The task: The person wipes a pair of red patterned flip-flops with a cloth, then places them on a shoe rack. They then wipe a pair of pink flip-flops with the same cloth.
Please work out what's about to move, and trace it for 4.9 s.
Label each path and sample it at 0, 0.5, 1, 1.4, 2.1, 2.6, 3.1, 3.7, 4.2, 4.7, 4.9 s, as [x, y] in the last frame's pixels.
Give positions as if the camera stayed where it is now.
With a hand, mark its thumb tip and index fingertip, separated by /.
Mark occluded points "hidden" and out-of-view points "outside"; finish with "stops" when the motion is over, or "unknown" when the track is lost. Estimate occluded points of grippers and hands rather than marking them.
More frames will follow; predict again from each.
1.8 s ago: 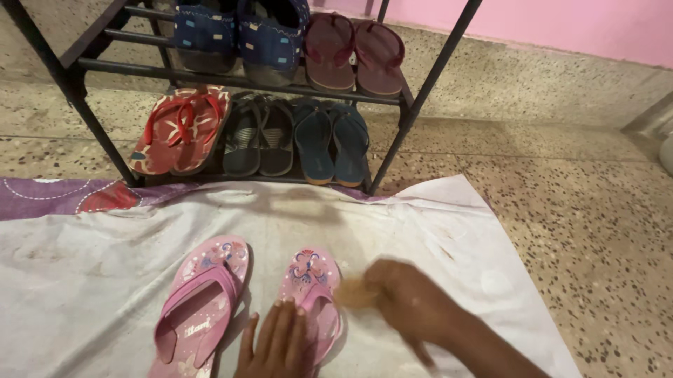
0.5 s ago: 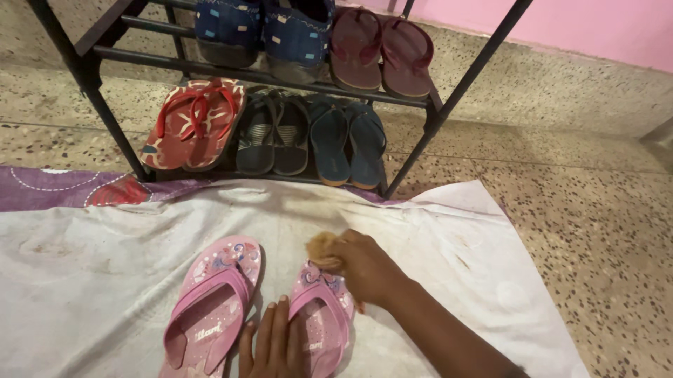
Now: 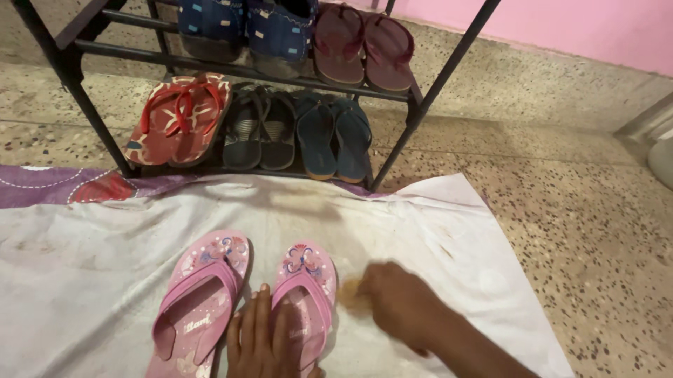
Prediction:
tan cleaning cloth: [353, 296] [334, 301] [312, 302] [300, 251] [333, 299] [312, 274] [334, 341] [318, 303] [328, 333] [330, 323] [300, 324]
left hand: [319, 353]/[280, 304] [317, 356]/[271, 300] [319, 355]/[272, 298] [316, 355]/[271, 301] [317, 348]/[273, 293] [311, 337]/[272, 296] [288, 325]/[272, 295] [284, 322]/[274, 294] [277, 314]/[269, 296] [280, 336]/[268, 302] [276, 336]/[265, 300]
right hand: [368, 304]/[359, 303] [344, 310]/[329, 306] [339, 314]/[318, 314] [317, 266]/[286, 255] [337, 324]/[319, 318] [338, 300]/[312, 278] [343, 361]/[334, 346] [329, 327]/[309, 304] [336, 353]/[325, 335] [350, 344]/[336, 320] [317, 352]/[304, 329]

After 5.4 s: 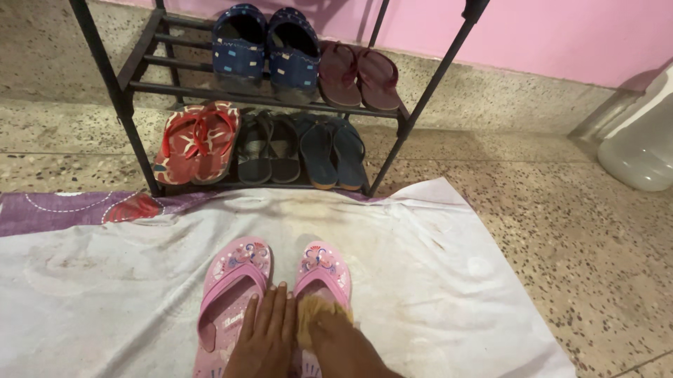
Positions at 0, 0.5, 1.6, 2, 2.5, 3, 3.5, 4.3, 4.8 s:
tan cleaning cloth: [316, 316] [322, 329] [322, 377] [398, 362] [396, 343] [374, 342] [363, 326] [364, 316] [369, 325]
left hand: [290, 333]/[287, 294] outside/[290, 298] outside/[287, 312] [302, 377]/[308, 296] [349, 329]/[333, 270] [340, 297]/[343, 303] [334, 275]/[328, 282] [352, 305]/[352, 292] [348, 299]/[349, 298]
right hand: [321, 345]/[314, 328] [316, 371]/[308, 341] outside [386, 325]/[396, 339] [395, 321]/[392, 309] [388, 330]/[383, 301] [378, 311]/[372, 312] [388, 304]/[387, 290] [395, 301]/[398, 275]

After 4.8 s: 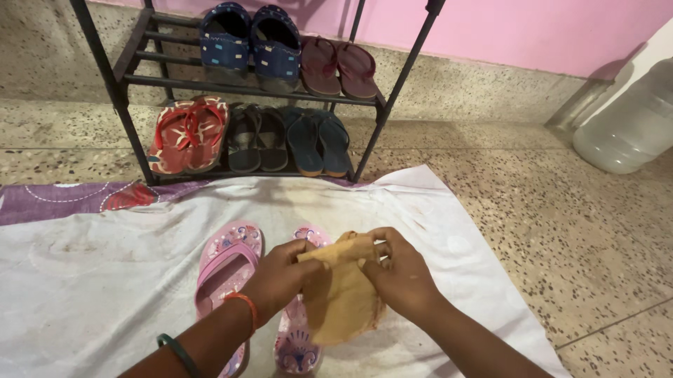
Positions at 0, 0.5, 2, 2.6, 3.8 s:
tan cleaning cloth: [341, 288] [331, 271] [300, 373] [335, 336] [318, 230]
left hand: [322, 265]/[324, 266] [311, 251]/[320, 258] [272, 356]/[281, 263] [304, 352]/[295, 259] [334, 309]/[287, 260]
right hand: [364, 265]/[368, 243] [332, 298]/[331, 249] outside/[300, 374] [363, 344]/[338, 331] [340, 245]/[322, 222]

